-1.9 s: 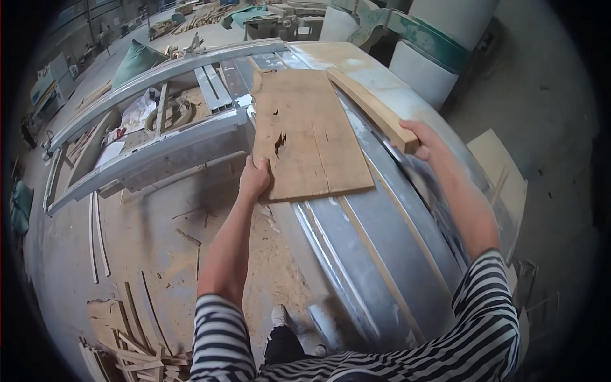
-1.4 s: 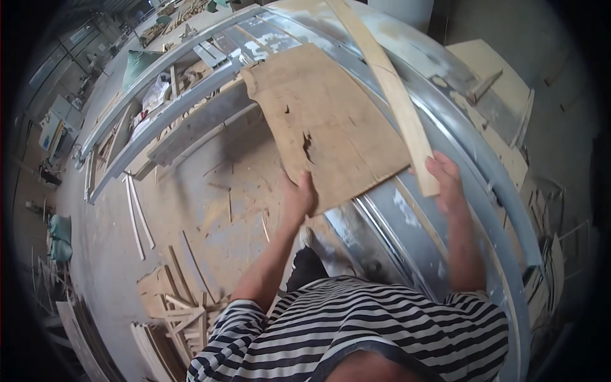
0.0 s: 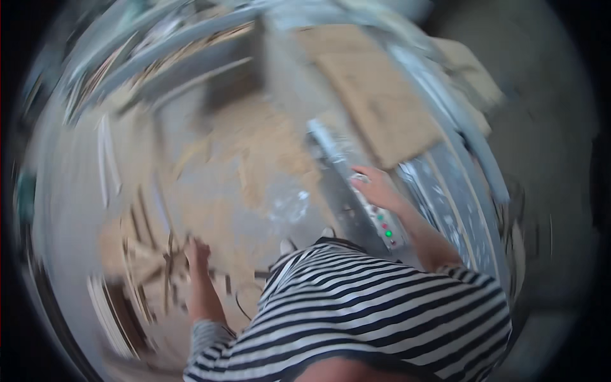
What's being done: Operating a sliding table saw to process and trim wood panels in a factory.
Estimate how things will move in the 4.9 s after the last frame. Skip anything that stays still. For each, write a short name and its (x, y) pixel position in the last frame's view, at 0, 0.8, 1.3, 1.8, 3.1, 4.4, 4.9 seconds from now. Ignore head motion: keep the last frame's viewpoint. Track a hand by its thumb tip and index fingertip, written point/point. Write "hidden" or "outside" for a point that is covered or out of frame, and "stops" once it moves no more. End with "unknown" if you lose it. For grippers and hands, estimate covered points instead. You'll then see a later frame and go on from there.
wide wooden board with dark holes: (377, 100) (380, 97) (436, 136) (451, 138) (441, 114) (429, 86) (419, 76)
left hand: (196, 235)/(201, 234) (343, 103)/(329, 90) (406, 167)/(395, 147) (403, 123)/(390, 110) (387, 99)/(372, 85) (342, 96)/(327, 99) (343, 98)/(324, 97)
right hand: (353, 184)/(354, 171) (416, 130)/(419, 126) (459, 182)/(465, 172) (469, 182)/(468, 180) (460, 156)/(459, 153) (438, 120)/(437, 116) (429, 106)/(427, 104)

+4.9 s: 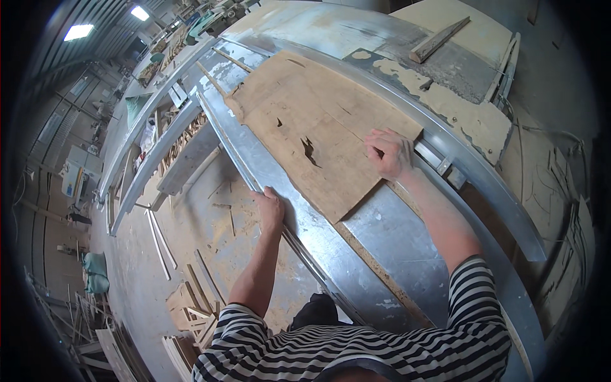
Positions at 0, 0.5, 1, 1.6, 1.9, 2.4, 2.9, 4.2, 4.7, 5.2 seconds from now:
wide wooden board with dark holes: (320, 124) (307, 113) (298, 105) (283, 97) (276, 94) (276, 86) (286, 93) (270, 86) (265, 83) (259, 79)
left hand: (267, 186)/(255, 190) (267, 188)/(257, 191) (268, 192)/(257, 192) (269, 196)/(255, 197) (270, 197)/(256, 197) (318, 125)/(305, 102) (326, 132)/(311, 107) (315, 107)/(300, 91) (306, 102)/(292, 87) (301, 98)/(288, 83)
right hand: (372, 146)/(370, 142) (352, 130)/(354, 133) (334, 118)/(337, 121) (314, 104)/(317, 107) (305, 99)/(309, 102) (316, 95)/(314, 95) (371, 94)/(351, 78) (345, 82)/(329, 69) (336, 79)/(320, 65) (324, 69)/(309, 61)

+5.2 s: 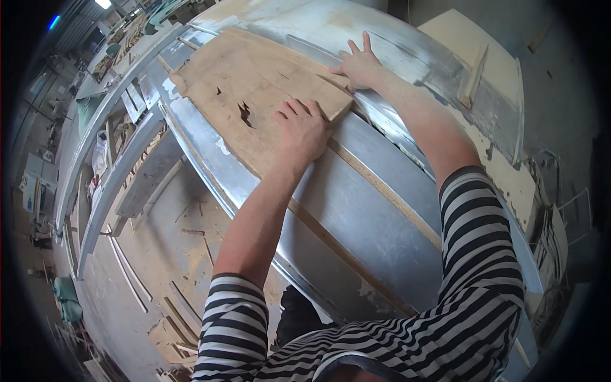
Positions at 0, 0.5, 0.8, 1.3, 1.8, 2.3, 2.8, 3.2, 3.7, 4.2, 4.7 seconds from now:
wide wooden board with dark holes: (260, 92) (258, 91) (220, 99) (212, 106) (221, 139) (340, 252) (340, 252) (340, 252) (340, 252) (333, 261) (355, 278)
narrow wooden strip: (291, 55) (249, 35) (249, 40) (228, 35) (198, 104) (215, 364) (248, 373) outside hidden hidden hidden
left hand: (326, 129)/(308, 105) (320, 154)/(317, 111) (246, 176)/(238, 142) (194, 164)/(189, 162) (217, 198)/(208, 198) (329, 349)/(324, 333) (256, 359)/(269, 353) (189, 366)/(199, 361) (292, 318)/(280, 299) (292, 281)/(269, 265) (340, 310)/(324, 296)
right hand: (354, 88)/(331, 72) (307, 65)/(293, 51) (302, 63)/(299, 51) (276, 49)/(290, 42) (279, 95)/(280, 94) (321, 346)/(307, 315) (302, 367)/(300, 357) (336, 353)/(335, 340) (427, 342)/(432, 328) (423, 270)/(432, 254) (447, 269)/(452, 260)

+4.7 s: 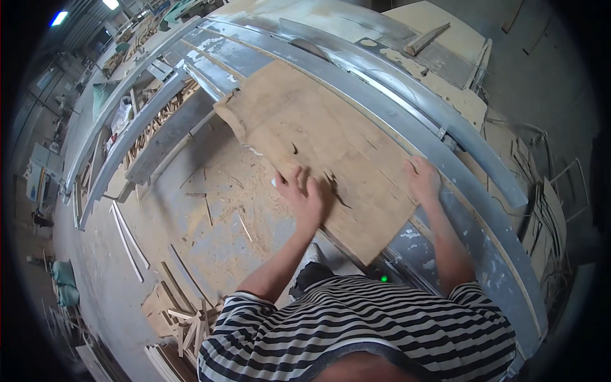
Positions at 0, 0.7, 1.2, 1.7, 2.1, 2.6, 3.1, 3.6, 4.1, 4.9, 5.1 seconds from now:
wide wooden board with dark holes: (323, 153) (417, 148) (416, 145) (399, 132) (391, 123) (385, 117) (370, 106) (357, 97) (347, 88) (325, 75) (321, 73)
left hand: (312, 180)/(299, 167) (417, 177)/(402, 161) (376, 150)/(355, 138) (349, 135)/(333, 121) (344, 121)/(322, 112) (277, 148)/(254, 153) (281, 147)/(258, 151) (282, 148)/(260, 148) stops
right hand: (408, 162)/(413, 159) (472, 186)/(469, 183) (473, 187)/(470, 185) (455, 171)/(452, 167) (445, 162)/(442, 156) (438, 154)/(435, 148) (418, 138)/(417, 134) (399, 122)/(399, 119) (384, 106)/(385, 109) (358, 89)/(364, 94) (352, 86)/(357, 91)

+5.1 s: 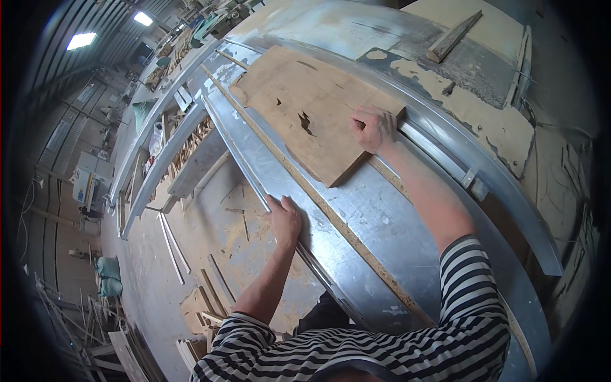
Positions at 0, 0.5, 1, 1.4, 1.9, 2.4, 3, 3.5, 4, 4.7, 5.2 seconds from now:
wide wooden board with dark holes: (315, 107) (303, 99) (292, 92) (290, 89) (290, 86) (296, 90) (289, 88) (283, 83) (273, 79) (265, 73) (223, 88)
narrow wooden strip: hidden hidden hidden hidden hidden hidden hidden hidden (299, 57) (267, 44) (261, 47)
left hand: (284, 198)/(265, 195) (286, 200)/(266, 196) (288, 203)/(268, 200) (289, 206)/(266, 199) (328, 130)/(319, 109) (330, 127)/(321, 111) (342, 115)/(323, 96) (330, 106)/(312, 91) (321, 100)/(304, 86) (307, 104)/(299, 84) (217, 125)/(211, 118)
right hand: (354, 119)/(362, 124) (338, 108)/(344, 111) (325, 99)/(330, 103) (317, 96)/(322, 99) (321, 92)/(325, 95) (379, 89)/(359, 77) (368, 88)/(350, 76) (356, 81)/(339, 69) (345, 74)/(328, 64) (309, 60)/(299, 52) (293, 59)/(299, 46)

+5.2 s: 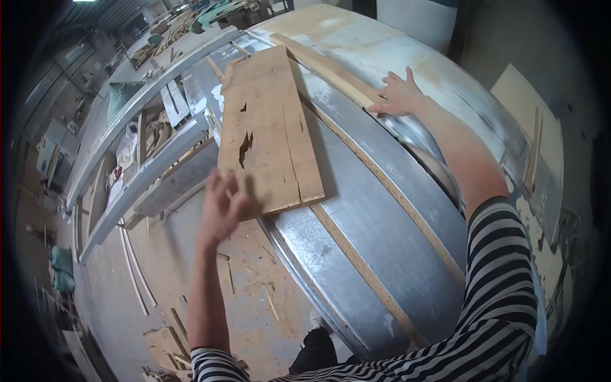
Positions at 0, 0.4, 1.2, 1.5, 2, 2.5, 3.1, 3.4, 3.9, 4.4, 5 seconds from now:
wide wooden board with dark holes: (267, 129) (270, 128) (364, 295) (424, 344) (424, 344) (424, 344) (425, 344) (395, 380) outside outside (480, 380)
narrow wooden strip: (327, 70) (323, 72) (426, 336) outside outside hidden hidden hidden hidden hidden hidden
left hand: (244, 192)/(231, 173) (238, 171)/(233, 175) (353, 345)/(314, 329) outside outside outside/(237, 380) (398, 370)/(383, 358) outside outside outside outside
right hand: (376, 111)/(382, 91) (358, 94)/(361, 82) (449, 372)/(443, 335) outside outside (445, 374)/(450, 365) (475, 340)/(477, 333) outside unknown

